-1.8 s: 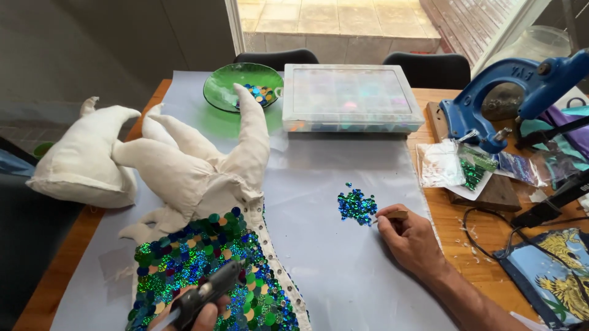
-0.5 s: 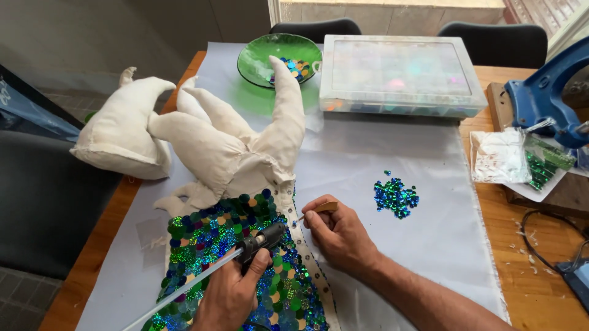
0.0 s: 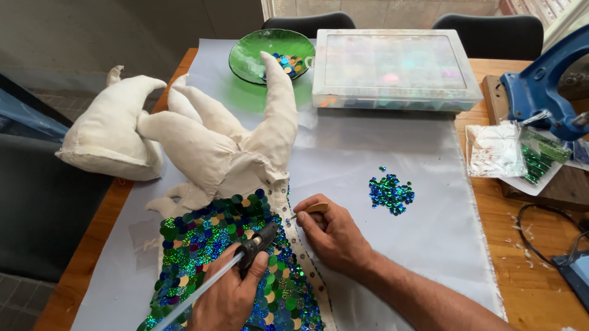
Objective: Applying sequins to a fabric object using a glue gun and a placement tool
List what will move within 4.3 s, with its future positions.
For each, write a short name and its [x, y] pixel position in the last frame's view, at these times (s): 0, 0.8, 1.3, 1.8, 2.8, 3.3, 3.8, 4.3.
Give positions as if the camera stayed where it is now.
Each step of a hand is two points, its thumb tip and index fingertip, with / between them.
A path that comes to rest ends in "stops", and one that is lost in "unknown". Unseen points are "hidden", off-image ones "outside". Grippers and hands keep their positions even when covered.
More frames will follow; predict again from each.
black hot glue gun: [256, 244] [242, 243] [242, 242] [240, 241] [242, 241] [240, 240] [245, 239] [242, 232]
wooden-handled placement tool: [313, 209] [304, 215] [305, 216] [312, 212] [410, 196] [380, 206] [316, 202] [307, 210]
small blue sequin: hidden hidden hidden hidden hidden [352, 210] [286, 207] [281, 211]
left hand: [264, 250]/[262, 261] [243, 251]/[264, 264] [242, 251]/[266, 252] [242, 250]/[263, 260] [241, 250]/[263, 255] [241, 249]/[264, 256] [246, 249]/[262, 258] [250, 241]/[255, 262]
right hand: [299, 215]/[294, 215] [291, 221]/[285, 218] [291, 222]/[284, 219] [299, 217]/[294, 214] [394, 198]/[388, 195] [367, 210]/[361, 207] [300, 209]/[296, 202] [292, 212]/[287, 210]

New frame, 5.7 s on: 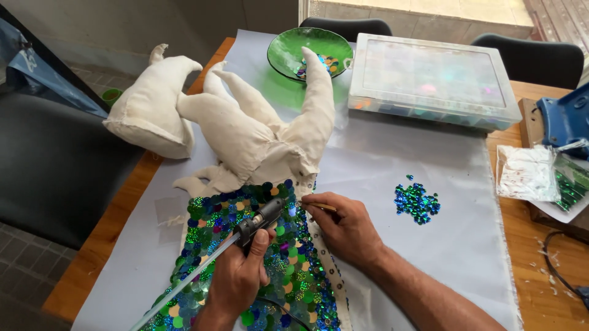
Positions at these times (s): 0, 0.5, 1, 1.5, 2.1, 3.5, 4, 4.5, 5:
wooden-handled placement tool: [321, 206] [448, 190] [449, 187] [436, 180] [392, 191] [338, 200] [327, 203] [320, 205] [320, 205]
small blue sequin: [410, 177] [410, 177] [410, 177] [411, 177] [359, 198] [307, 200] [300, 204] hidden hidden
left hand: [263, 232]/[278, 239] [260, 236]/[276, 237] [260, 233]/[274, 233] [262, 234]/[273, 233] [265, 231]/[276, 241] [275, 231]/[272, 251] [273, 233]/[272, 250] [268, 232]/[270, 239] [268, 232]/[272, 237]
right hand: [309, 208]/[302, 199] [427, 189]/[423, 185] [435, 185]/[431, 179] [424, 180]/[418, 176] [380, 193]/[372, 193] [323, 200]/[315, 197] [314, 204]/[306, 200] [307, 206]/[299, 201] [308, 206]/[301, 201]

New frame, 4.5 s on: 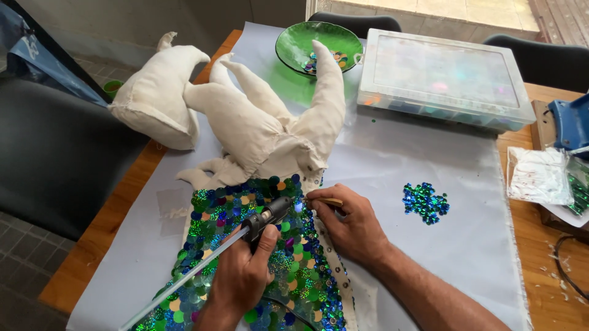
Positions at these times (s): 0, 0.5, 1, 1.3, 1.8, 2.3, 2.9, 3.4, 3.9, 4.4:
black hot glue gun: [266, 218] [266, 218] [269, 218] [268, 216] [269, 218] [269, 217] [275, 221] [278, 220] [279, 222] [268, 218]
wooden-handled placement tool: [328, 201] [328, 201] [440, 155] [409, 120] [399, 119] [397, 134] [343, 209] [346, 208] [343, 211] [331, 211]
small green sequin: [374, 120] [374, 120] [374, 120] [374, 120] [375, 120] [367, 130] [309, 206] [310, 202] [308, 205] hidden
right hand: [314, 202]/[307, 197] [316, 202]/[308, 197] [422, 153]/[414, 149] [394, 121]/[388, 118] [385, 120]/[380, 118] [383, 134]/[376, 131] [329, 212]/[318, 205] [330, 210]/[321, 202] [327, 210]/[319, 203] [316, 213]/[308, 205]

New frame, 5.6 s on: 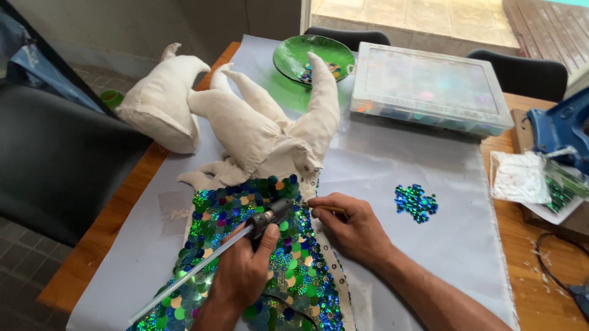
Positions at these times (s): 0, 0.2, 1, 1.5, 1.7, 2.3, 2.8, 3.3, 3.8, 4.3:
black hot glue gun: [267, 219] [271, 220] [269, 218] [245, 209] [247, 212] [244, 217] [255, 221] [265, 222] [269, 219] [275, 222]
wooden-handled placement tool: [328, 208] [327, 206] [329, 206] [333, 206] [329, 208] [429, 173] [409, 207] [384, 203] [376, 195] [370, 198]
small green sequin: [355, 199] [355, 199] [355, 199] [355, 199] [355, 199] [355, 199] [355, 199] [355, 199] [355, 199] [335, 202]
left hand: [275, 227]/[275, 237] [276, 227]/[275, 239] [274, 227]/[277, 243] [246, 228]/[267, 223] [251, 226]/[270, 224] [249, 233]/[270, 230] [257, 235]/[257, 217] [272, 232]/[280, 233] [275, 230]/[276, 237] [281, 229]/[280, 242]
right hand: [315, 210]/[306, 204] [315, 210]/[306, 203] [315, 209]/[307, 202] [319, 209]/[310, 200] [316, 210]/[308, 205] [409, 169]/[404, 165] [399, 205]/[392, 201] [370, 207]/[363, 200] [372, 193]/[364, 195] [353, 196]/[349, 200]

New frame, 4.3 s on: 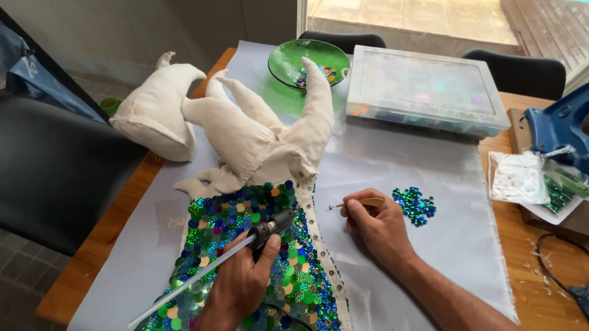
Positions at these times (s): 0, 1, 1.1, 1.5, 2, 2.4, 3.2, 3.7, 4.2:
black hot glue gun: [271, 229] [260, 224] [260, 223] [261, 222] [253, 227] [248, 234] [250, 237] stops
wooden-handled placement tool: [365, 202] [334, 207] [334, 208] [324, 211] [325, 215] [327, 222] [323, 225] [321, 223] [314, 226]
small green sequin: [330, 208] [304, 211] hidden hidden hidden hidden hidden hidden hidden
left hand: [276, 236]/[277, 249] [267, 234]/[273, 254] [263, 232]/[276, 246] [263, 234]/[276, 247] [258, 238]/[274, 241] [251, 250]/[270, 235] [248, 254]/[255, 222] stops
right hand: [349, 201]/[345, 205] [319, 211]/[313, 211] [316, 211]/[309, 210] [309, 215]/[301, 210] [311, 217]/[302, 212] [309, 229]/[302, 228] stops

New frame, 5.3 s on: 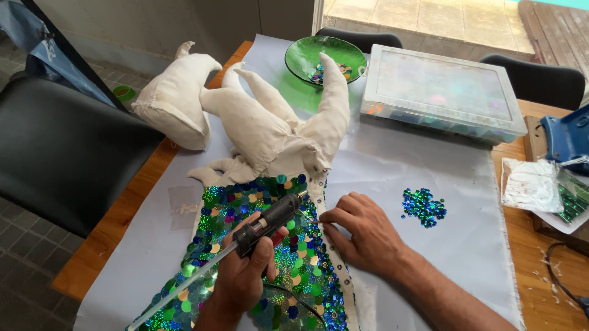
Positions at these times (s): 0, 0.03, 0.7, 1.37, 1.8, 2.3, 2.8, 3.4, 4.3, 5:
wooden-handled placement tool: [324, 222] [324, 221] [318, 224] [315, 222] [315, 222] [318, 219] [318, 218] [338, 198] [453, 216] [432, 225]
left hand: [265, 239]/[268, 211] [265, 238]/[268, 211] [270, 232]/[281, 225] [270, 232]/[283, 227] [269, 232]/[281, 225] [269, 233]/[281, 225] [269, 232]/[281, 224] [277, 226]/[284, 228] [281, 230]/[286, 232] [281, 230]/[285, 228]
right hand: [324, 225]/[322, 223] [323, 225]/[321, 221] [327, 222]/[324, 225] [322, 228]/[320, 224] [327, 228]/[319, 223] [328, 224]/[322, 220] [326, 223]/[323, 218] [344, 196]/[335, 201] [448, 214]/[438, 210] [421, 226]/[420, 224]

